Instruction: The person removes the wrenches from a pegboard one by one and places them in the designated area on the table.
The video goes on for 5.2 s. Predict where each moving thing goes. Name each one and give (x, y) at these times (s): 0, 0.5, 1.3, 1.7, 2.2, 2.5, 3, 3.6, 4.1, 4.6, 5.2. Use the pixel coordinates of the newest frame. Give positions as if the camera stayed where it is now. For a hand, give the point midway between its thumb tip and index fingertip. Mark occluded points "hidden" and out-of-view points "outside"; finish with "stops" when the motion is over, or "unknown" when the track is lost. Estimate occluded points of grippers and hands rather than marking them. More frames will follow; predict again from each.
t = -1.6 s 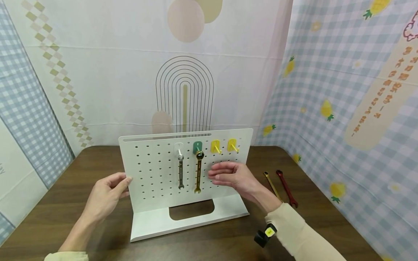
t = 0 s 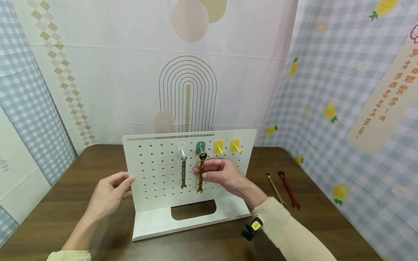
gold combination wrench: (201, 173) (202, 176) (205, 184) (205, 185) (209, 185) (215, 187) (223, 194) (232, 195) (240, 195) (244, 195) (247, 195)
right hand: (200, 171) (200, 174) (202, 177) (202, 176) (204, 177) (211, 180) (220, 187) (230, 188) (237, 188) (242, 187) (245, 188)

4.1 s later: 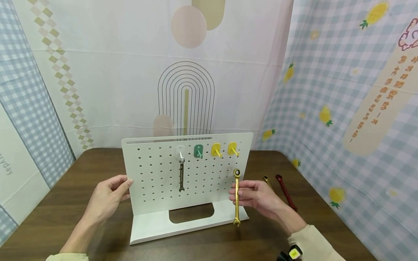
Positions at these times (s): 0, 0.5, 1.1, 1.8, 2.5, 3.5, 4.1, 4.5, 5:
gold combination wrench: (237, 197) (242, 197) (245, 197) (249, 200) (253, 201) (259, 200) (263, 200) (266, 199) (267, 196)
right hand: (234, 190) (239, 189) (242, 190) (247, 192) (251, 193) (257, 192) (260, 190) (262, 190) (264, 187)

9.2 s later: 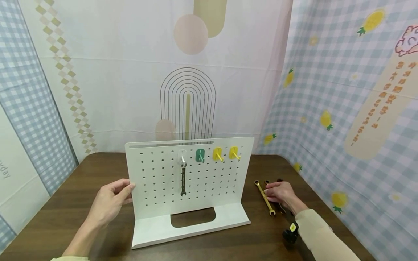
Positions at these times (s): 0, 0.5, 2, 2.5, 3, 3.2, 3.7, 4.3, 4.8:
right hand: (267, 190) (269, 186) (240, 186) (232, 186) (222, 184) (218, 183) (207, 181) (197, 178) (190, 177)

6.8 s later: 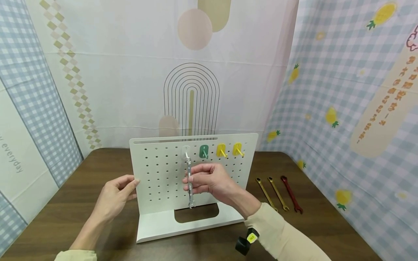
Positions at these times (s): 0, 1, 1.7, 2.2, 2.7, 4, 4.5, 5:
small silver combination wrench: (190, 183) (195, 183) (211, 189) (214, 190) (218, 192) (244, 190) (253, 192) (258, 193)
right hand: (189, 178) (193, 177) (210, 183) (213, 184) (218, 185) (243, 185) (252, 186) (257, 186)

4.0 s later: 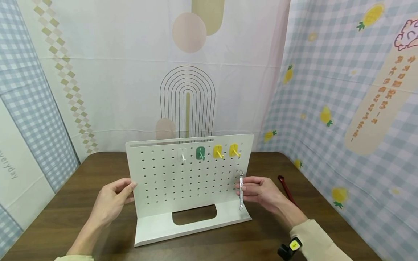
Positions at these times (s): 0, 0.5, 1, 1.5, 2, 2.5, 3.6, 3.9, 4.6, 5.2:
small silver combination wrench: (241, 191) (250, 192) (255, 193) (258, 193) (258, 193) (258, 193) (258, 194) stops
right hand: (240, 185) (249, 186) (254, 186) (257, 187) (257, 187) (258, 187) (256, 189) stops

